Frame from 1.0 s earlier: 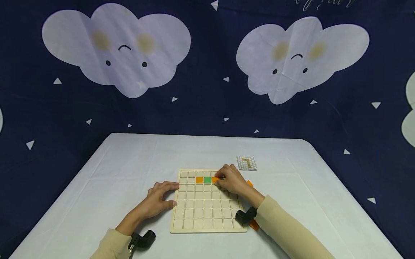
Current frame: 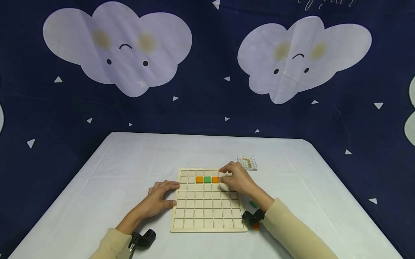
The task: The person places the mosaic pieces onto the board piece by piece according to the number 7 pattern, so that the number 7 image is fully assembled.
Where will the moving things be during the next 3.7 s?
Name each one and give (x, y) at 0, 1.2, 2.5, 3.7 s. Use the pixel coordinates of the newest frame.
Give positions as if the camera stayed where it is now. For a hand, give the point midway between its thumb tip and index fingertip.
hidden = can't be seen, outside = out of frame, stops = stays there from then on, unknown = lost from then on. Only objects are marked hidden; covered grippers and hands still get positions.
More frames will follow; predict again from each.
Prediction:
right hand: (220, 176) (238, 184) (253, 198) (257, 203)

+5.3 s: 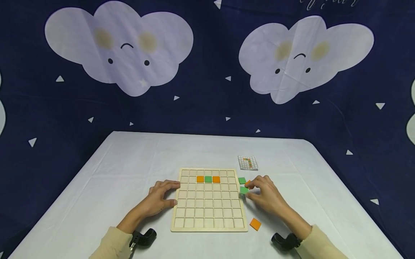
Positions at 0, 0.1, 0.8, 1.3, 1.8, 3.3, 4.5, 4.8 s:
green square tile: (244, 190) (242, 189) (229, 184) (223, 183) (219, 182) (217, 186) stops
right hand: (247, 192) (245, 191) (231, 186) (225, 184) (221, 183) stops

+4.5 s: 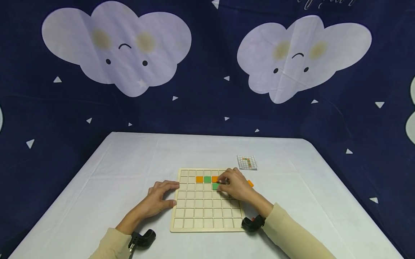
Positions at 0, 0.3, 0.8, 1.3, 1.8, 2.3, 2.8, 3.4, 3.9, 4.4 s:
right hand: (218, 185) (219, 184) (227, 185) (239, 194) (245, 204) (250, 212) (252, 218) (252, 225) (254, 223) (255, 222)

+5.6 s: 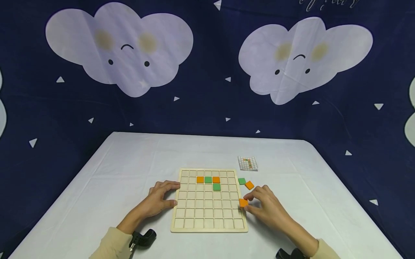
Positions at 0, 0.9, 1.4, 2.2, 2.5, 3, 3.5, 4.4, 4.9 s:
orange square tile: (243, 203) (228, 191) (222, 190) (218, 192) stops
right hand: (245, 204) (230, 193) (224, 192) (220, 194) (219, 195) (218, 195) (219, 195) (230, 189) (239, 184)

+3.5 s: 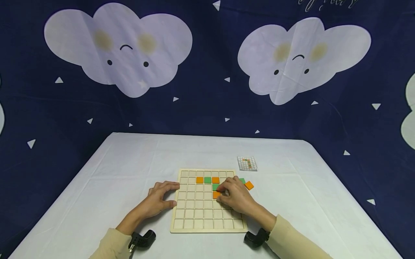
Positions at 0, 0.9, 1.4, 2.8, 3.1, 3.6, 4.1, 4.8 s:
right hand: (218, 195) (230, 189) (238, 184) (241, 182) (242, 182) (244, 183) stops

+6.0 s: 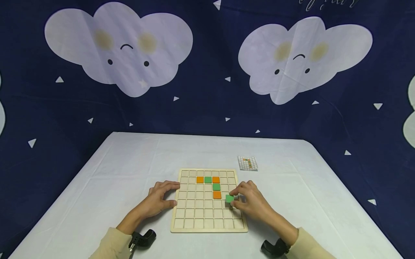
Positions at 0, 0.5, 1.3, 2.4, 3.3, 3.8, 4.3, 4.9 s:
green square tile: (230, 199) (222, 202) (218, 203) stops
right hand: (231, 200) (224, 203) (219, 204) (218, 205) (230, 192) (241, 188) (246, 185) (251, 185)

